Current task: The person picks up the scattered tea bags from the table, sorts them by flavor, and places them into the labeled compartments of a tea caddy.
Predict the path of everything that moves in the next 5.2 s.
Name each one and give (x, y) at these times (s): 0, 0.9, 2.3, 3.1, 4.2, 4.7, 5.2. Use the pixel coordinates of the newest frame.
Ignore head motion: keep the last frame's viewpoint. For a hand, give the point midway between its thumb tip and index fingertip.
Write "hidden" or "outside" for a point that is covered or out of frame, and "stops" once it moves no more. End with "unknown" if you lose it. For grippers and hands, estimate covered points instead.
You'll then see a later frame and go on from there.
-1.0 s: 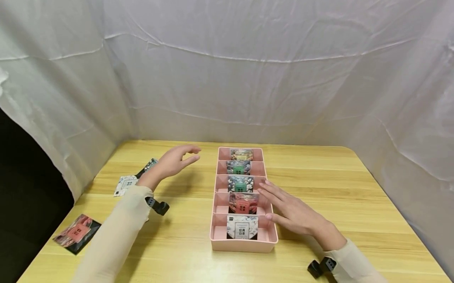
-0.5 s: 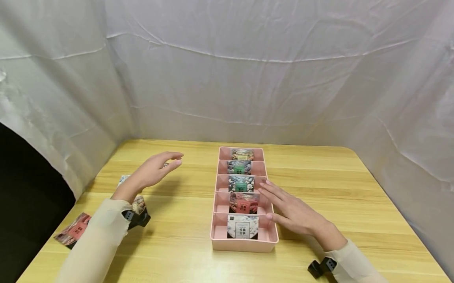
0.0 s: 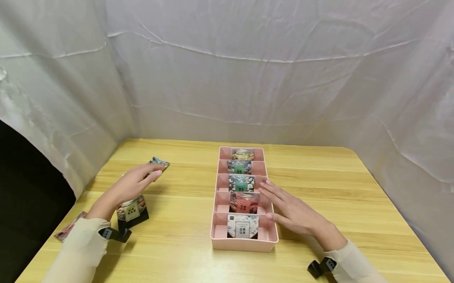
yellow-label tea bag: (132, 212) (132, 212) (133, 212) (134, 208) (144, 197) (151, 188) (161, 178)
left hand: (164, 170) (143, 198) (138, 206) (137, 201) (144, 185) (151, 177) (161, 169)

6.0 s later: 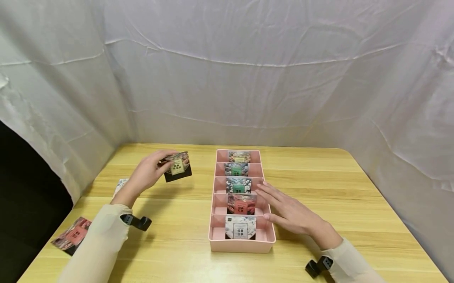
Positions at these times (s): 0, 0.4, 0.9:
yellow-label tea bag: (177, 167) (189, 160) (200, 153)
left hand: (178, 157) (189, 151) (200, 143)

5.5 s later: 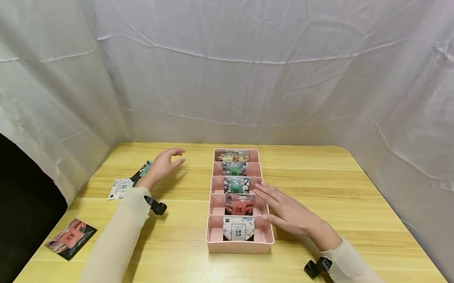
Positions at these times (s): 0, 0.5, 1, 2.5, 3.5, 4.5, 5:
teal-label tea bag: (145, 170) (145, 170) (145, 170) (151, 171) (159, 163) (176, 156) (186, 156)

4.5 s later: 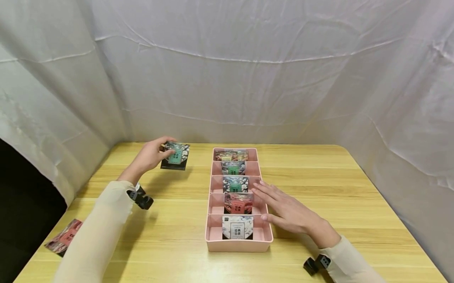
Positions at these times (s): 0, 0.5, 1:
teal-label tea bag: (175, 156) (185, 155) (197, 156)
left hand: (178, 146) (188, 146) (198, 147)

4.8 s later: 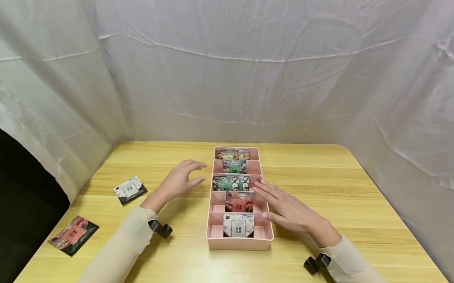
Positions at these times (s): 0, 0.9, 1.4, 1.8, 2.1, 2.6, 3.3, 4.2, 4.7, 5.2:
white tea bag: (131, 190) (131, 190) (131, 190) (131, 190) (131, 189) (132, 189) (131, 189) (132, 185) (132, 182) (137, 180)
left hand: (207, 172) (173, 174) (154, 176) (144, 180) (140, 181) (135, 184) (132, 187) (130, 179) (130, 174) (133, 171)

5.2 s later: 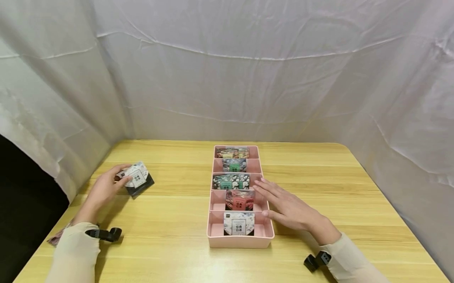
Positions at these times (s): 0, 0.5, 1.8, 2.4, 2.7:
white tea bag: (137, 179) (146, 176) (172, 178) (190, 180) (199, 184)
left hand: (133, 171) (142, 168) (170, 170) (187, 172) (196, 174)

